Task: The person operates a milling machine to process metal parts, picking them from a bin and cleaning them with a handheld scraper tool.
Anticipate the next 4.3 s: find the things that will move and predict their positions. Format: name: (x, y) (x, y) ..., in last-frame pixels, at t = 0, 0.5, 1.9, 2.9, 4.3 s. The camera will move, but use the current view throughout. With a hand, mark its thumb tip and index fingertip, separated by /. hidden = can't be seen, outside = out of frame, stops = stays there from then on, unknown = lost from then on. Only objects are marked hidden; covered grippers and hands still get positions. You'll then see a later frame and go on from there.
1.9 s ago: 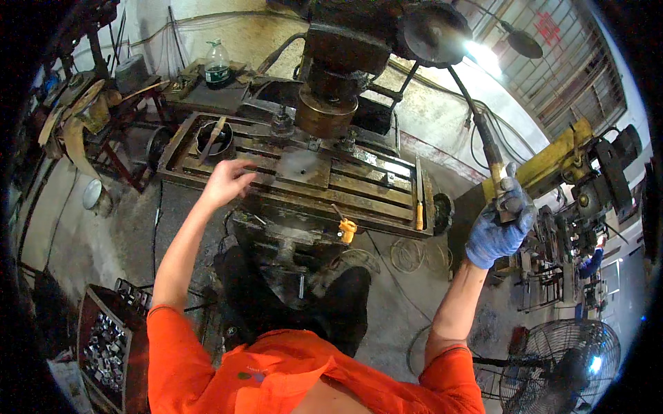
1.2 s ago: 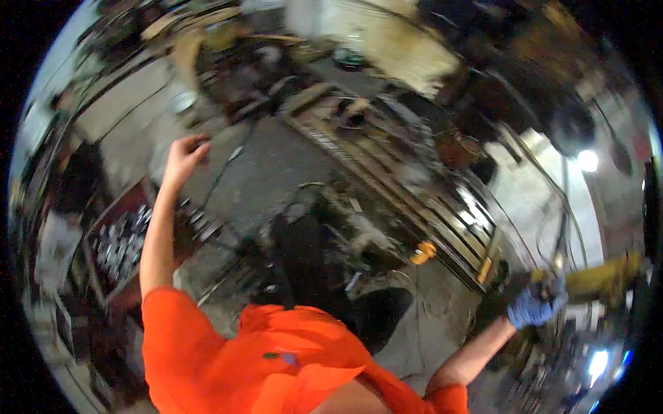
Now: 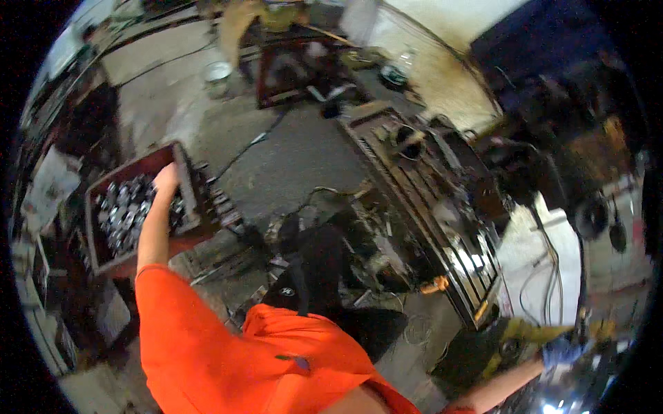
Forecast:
long feed lever with pipe handle: (582, 305) (596, 283) (610, 282) stops
yellow-handled scraper tool: (436, 284) (436, 284) (436, 284) (443, 268) (463, 229)
small metal block part: hidden hidden (148, 164) (336, 153) (330, 193)
left hand: (179, 170)/(174, 172) (165, 164)/(161, 167) (145, 162)/(144, 154) (340, 137)/(347, 143) (334, 183)/(327, 183)
right hand: (580, 330)/(584, 328) (606, 330)/(609, 320) (616, 314)/(623, 309) (430, 279)/(443, 282) (453, 241)/(454, 248)

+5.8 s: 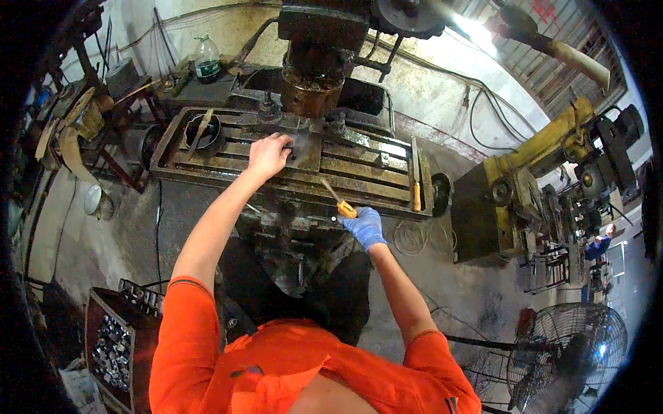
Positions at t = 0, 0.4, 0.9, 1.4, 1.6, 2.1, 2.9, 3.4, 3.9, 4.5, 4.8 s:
long feed lever with pipe handle: (541, 43) (541, 43) (541, 43) (511, 80) (501, 94) (486, 98) (487, 99) (485, 95) (486, 98) (480, 101) (476, 107)
wooden-handled oil brush: (201, 131) (201, 131) (201, 131) (201, 131) (201, 131) (201, 131) (201, 131) (199, 131) (283, 127) (294, 131) (297, 140)
small metal block part: (289, 150) (303, 131) (300, 127) (300, 127) (301, 126) (299, 125) hidden hidden hidden hidden hidden
left hand: (288, 150)/(289, 142) (301, 138)/(301, 132) (299, 134)/(294, 121) (302, 134)/(296, 123) (303, 134)/(296, 124) (300, 133)/(294, 126) (266, 138)/(268, 123) (192, 145)/(190, 137) (276, 128)/(275, 125) (279, 136)/(279, 133) (280, 146)/(280, 143)
right hand: (339, 220)/(350, 214) (364, 240)/(371, 233) (479, 167)/(484, 153) (600, 167)/(582, 137) (579, 174)/(551, 171) (551, 177)/(525, 173) (550, 180)/(523, 177) (549, 177)/(523, 167) (550, 181)/(523, 173) (538, 184)/(512, 181) (525, 187)/(502, 166)

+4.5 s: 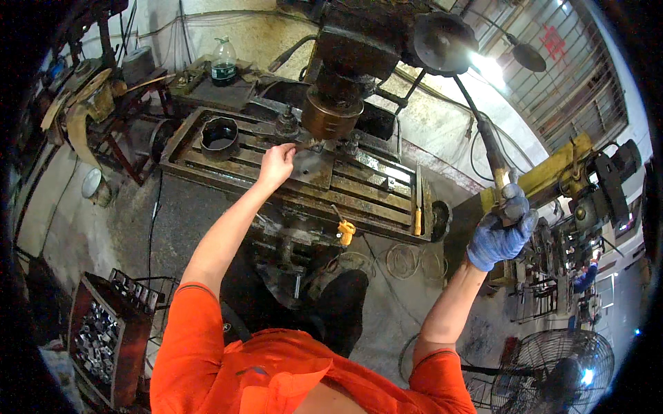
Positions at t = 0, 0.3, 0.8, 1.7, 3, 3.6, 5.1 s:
long feed lever with pipe handle: (488, 138) (483, 144) (476, 149) (504, 148) (550, 86) stops
yellow-handled scraper tool: (345, 229) (345, 229) (345, 229) (345, 229) (345, 229) (349, 227) (285, 249)
wooden-handled oil brush: (308, 147) (310, 156) (311, 160) (313, 153) (235, 126) (226, 135) (226, 135)
left hand: (293, 150)/(293, 146) (293, 159)/(294, 156) (294, 165)/(296, 160) (294, 159)/(294, 155) (222, 137)/(222, 132) (206, 162)/(202, 148) (241, 225)/(247, 215)
right hand: (534, 216)/(510, 212) (521, 218)/(502, 199) (505, 223)/(484, 219) (534, 210)/(515, 192) (430, 235)/(430, 232) (337, 238)/(342, 239) (305, 273)/(325, 267)

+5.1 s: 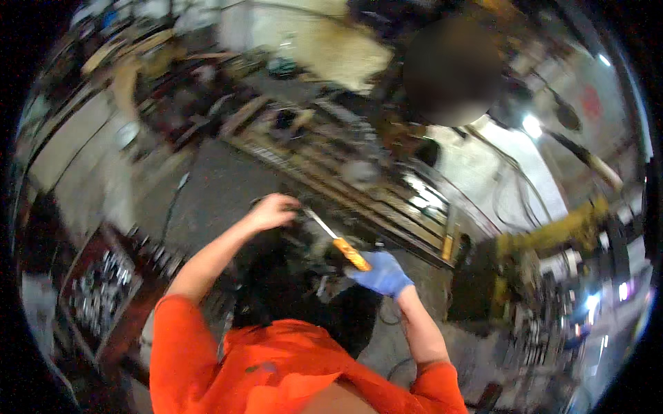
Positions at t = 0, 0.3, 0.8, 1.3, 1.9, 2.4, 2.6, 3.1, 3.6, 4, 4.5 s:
long feed lever with pipe handle: (582, 155) (582, 155) (582, 155) (582, 155) (582, 155) (582, 155) (582, 155) (582, 155) (582, 155) (584, 155) (555, 188)
yellow-handled scraper tool: (343, 246) (305, 275) (334, 261) (325, 265) (290, 268) (389, 231) (423, 227) (386, 244) stops
small metal block part: hidden hidden hidden (113, 248) (150, 209) (328, 186) (364, 167) (368, 166) (376, 158) stops
left hand: (294, 215)/(300, 207) (267, 222)/(274, 212) (112, 254)/(108, 243) (127, 253)/(127, 247) (140, 207)/(145, 192) (328, 182)/(326, 173) (361, 173)/(364, 164) (360, 169)/(365, 164) (372, 165)/(368, 155) (376, 163)/(375, 152) (374, 163)/(368, 155)
right hand: (349, 273)/(366, 272) (326, 290)/(337, 287) (347, 281)/(357, 279) (343, 286)/(359, 285) (314, 290)/(318, 272) (386, 256)/(394, 252) (406, 243)/(409, 236) (376, 259)/(381, 260) (446, 270)/(448, 267) (625, 194)/(626, 175) (581, 237)/(570, 225)

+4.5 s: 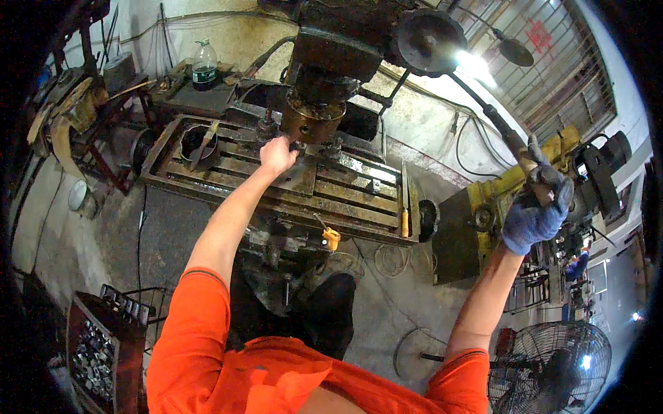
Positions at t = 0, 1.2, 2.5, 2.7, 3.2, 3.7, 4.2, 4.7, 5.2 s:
long feed lever with pipe handle: (509, 135) (496, 139) (472, 146) (470, 149) (466, 152) (481, 156) (504, 142) (517, 113) (539, 102)
left hand: (295, 153)/(288, 146) (295, 152)/(288, 145) (209, 205)/(211, 198) (201, 213)/(203, 204) (172, 218)/(173, 207) (76, 303)/(71, 296) (100, 318)/(96, 314) (100, 309)/(99, 311) (82, 323)/(79, 320)
right hand: (559, 188)/(540, 173) (543, 194)/(521, 187) (508, 215)/(488, 205) (499, 219)/(482, 206) (492, 219)/(481, 203) (504, 196)/(514, 184) (531, 171)/(547, 161) (574, 158)/(581, 138) (389, 248)/(389, 238)

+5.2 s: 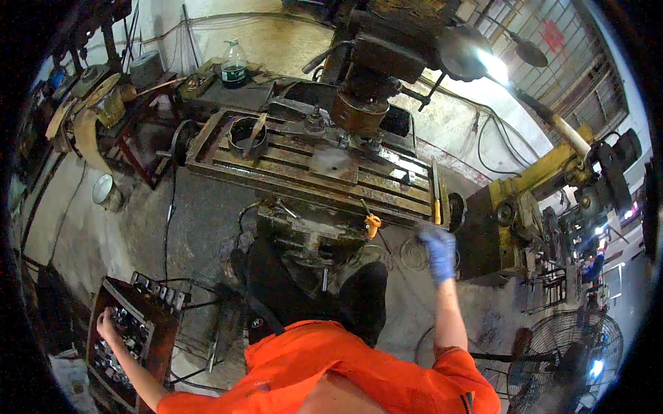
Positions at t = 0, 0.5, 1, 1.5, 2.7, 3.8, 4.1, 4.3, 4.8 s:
long feed lever with pipe handle: (541, 110) (541, 110) (541, 110) (541, 110) (541, 110) (522, 120) (505, 129) (511, 129) (507, 134)
yellow-handled scraper tool: (371, 221) (368, 216) (366, 186) (372, 175) (372, 216) (368, 223) stops
small metal block part: (109, 313) (87, 266) (124, 215) (161, 226) (331, 156) (337, 141) (337, 141) (335, 141) hidden
left hand: (103, 310)/(100, 308) (80, 266)/(88, 259) (123, 218)/(122, 214) (156, 220)/(158, 217) (329, 162)/(330, 153) (338, 148)/(332, 136) (338, 148)/(326, 144) (338, 149)/(327, 143) (292, 139)/(288, 121)
right hand: (424, 232)/(423, 224) (357, 228)/(362, 225) (371, 206)/(380, 206) (373, 193)/(378, 194) (365, 227)/(372, 224) (576, 178)/(562, 166) (549, 197)/(532, 195) (553, 190)/(536, 188) (541, 194)/(525, 187)

